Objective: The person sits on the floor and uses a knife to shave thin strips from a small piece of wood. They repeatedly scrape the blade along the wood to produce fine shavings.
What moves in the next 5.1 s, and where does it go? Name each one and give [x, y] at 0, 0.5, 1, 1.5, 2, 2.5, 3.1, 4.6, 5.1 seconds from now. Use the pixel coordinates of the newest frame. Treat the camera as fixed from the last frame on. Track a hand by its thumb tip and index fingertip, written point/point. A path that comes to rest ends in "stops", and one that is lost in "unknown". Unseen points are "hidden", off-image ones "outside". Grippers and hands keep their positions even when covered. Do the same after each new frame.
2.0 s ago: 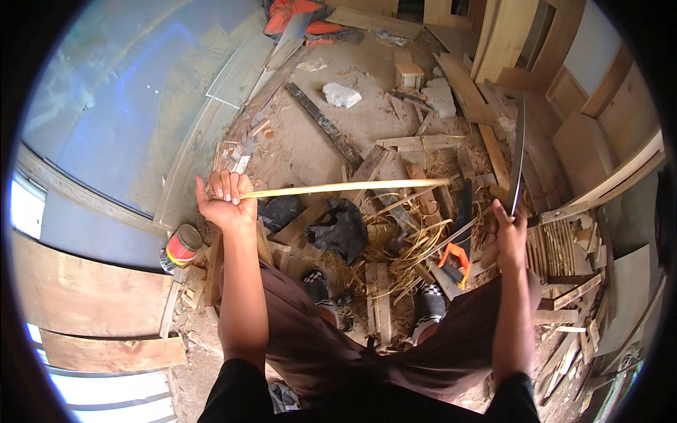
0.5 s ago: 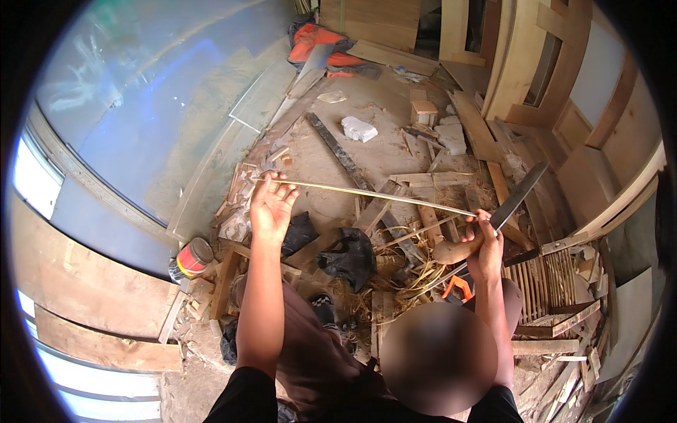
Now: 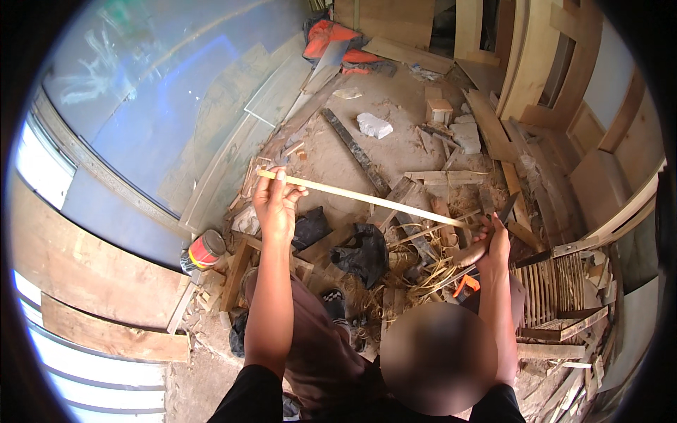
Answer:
thin bamboo strip: [365, 198] [357, 284] [359, 293] [361, 293] [365, 296] [363, 294] [369, 294] stops
machete with wooden handle: [495, 223] [452, 219] [451, 220] [414, 264] [368, 292] [390, 289] [393, 278] [410, 272] [402, 284]
left hand: [280, 174]/[285, 171] [338, 278]/[338, 278] [347, 292]/[348, 291] [340, 292]/[345, 292] [345, 300]/[351, 301] [345, 295]/[350, 299] [353, 297]/[360, 303] [338, 290]/[358, 309] [328, 287]/[348, 314]
right hand: [492, 214]/[484, 215] [453, 204]/[444, 207] [443, 213]/[436, 216] [423, 279]/[416, 268] [381, 334]/[379, 316] [395, 329]/[395, 312] [397, 324]/[398, 303] [402, 322]/[402, 300] [408, 320]/[404, 303]

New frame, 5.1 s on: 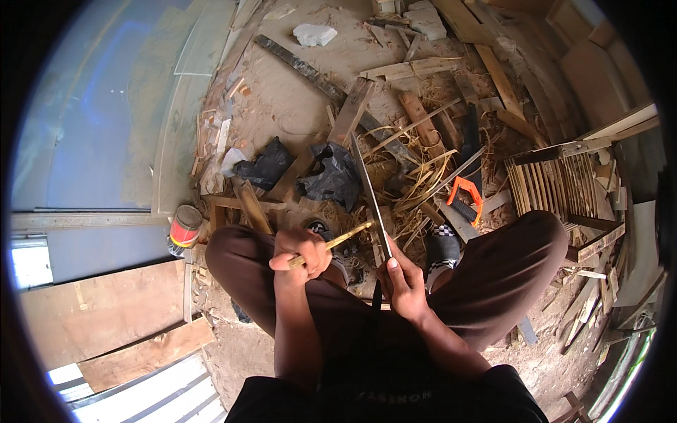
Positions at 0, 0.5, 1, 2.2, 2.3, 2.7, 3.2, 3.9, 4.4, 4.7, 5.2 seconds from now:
thin bamboo strip: [335, 241] [341, 239] [344, 237] [342, 239] [339, 238] [331, 234] [328, 229] [316, 226] stops
machete with wooden handle: [376, 211] [354, 210] [361, 204] [346, 216] [364, 220] [364, 220] [359, 211] [351, 219] [355, 217] [364, 226] [368, 224]
left hand: [270, 253]/[313, 269] [288, 259]/[324, 267] [300, 255]/[328, 265] [295, 257]/[327, 267] [291, 252]/[325, 264] [278, 240]/[317, 258] [269, 244]/[316, 248] [249, 235]/[295, 241] [258, 237]/[303, 242] stops
right hand: [392, 258]/[384, 234] [375, 275]/[368, 246] [377, 271]/[374, 245] [370, 265]/[364, 246] [375, 258]/[372, 240] [370, 252]/[366, 236] [369, 247]/[366, 232] [362, 249]/[360, 236] [364, 247]/[363, 233] [365, 247]/[364, 234] [374, 242]/[373, 232]

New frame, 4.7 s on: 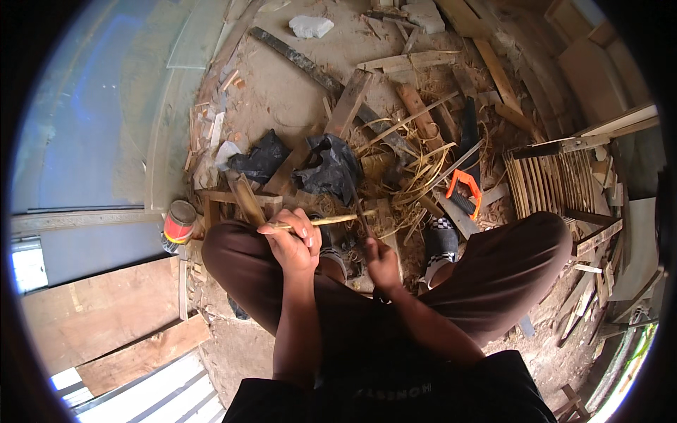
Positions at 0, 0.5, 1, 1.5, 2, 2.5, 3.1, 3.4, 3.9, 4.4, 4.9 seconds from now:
thin bamboo strip: [319, 221] [318, 222] [322, 222] [320, 214] [329, 221] [335, 232] [336, 235] [325, 229] stops
machete with wooden handle: [362, 220] [365, 218] [365, 218] [378, 218] [379, 219] [346, 223] [371, 228] [363, 221] [369, 224] [373, 226] [382, 231]
left hand: [256, 231]/[303, 236] [254, 231]/[299, 237] [256, 232]/[302, 234] [247, 225]/[292, 224] [270, 227]/[308, 226] [287, 257]/[323, 241] [288, 259]/[329, 249] [272, 253]/[313, 240] [267, 256]/[308, 236] [276, 253]/[320, 239] [265, 242]/[309, 228]
right hand: [364, 242]/[362, 228] [372, 236]/[371, 226] [373, 238]/[373, 226] [380, 238]/[381, 227] [379, 234]/[381, 231] [361, 258]/[360, 241] [374, 242]/[374, 233] [366, 241]/[364, 231] [372, 241]/[372, 230] [381, 247]/[380, 235] [389, 248]/[389, 242]

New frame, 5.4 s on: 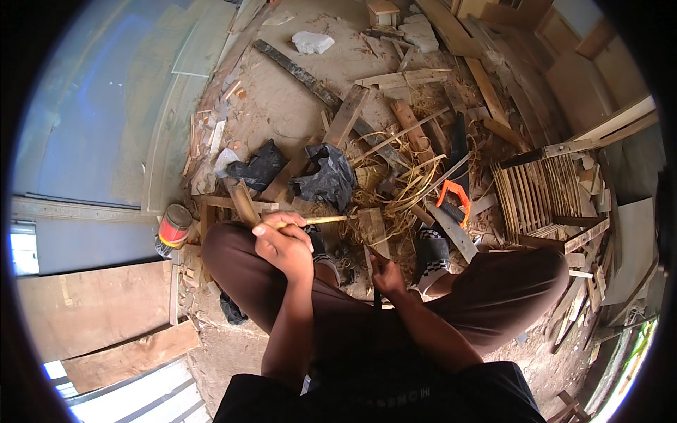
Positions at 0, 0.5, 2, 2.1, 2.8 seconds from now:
thin bamboo strip: [313, 221] [310, 230] [315, 124] [313, 126] [296, 127]
machete with wooden handle: [363, 235] [377, 244] [483, 100] [478, 101] [466, 111]
left hand: [249, 229]/[290, 220] [243, 249]/[280, 235] [175, 159]/[194, 143] [175, 160]/[194, 144] [160, 164]/[177, 149]
right hand: [372, 257]/[371, 252] [381, 262]/[381, 259] [469, 117]/[460, 127] [464, 116]/[454, 123] [446, 117]/[442, 131]

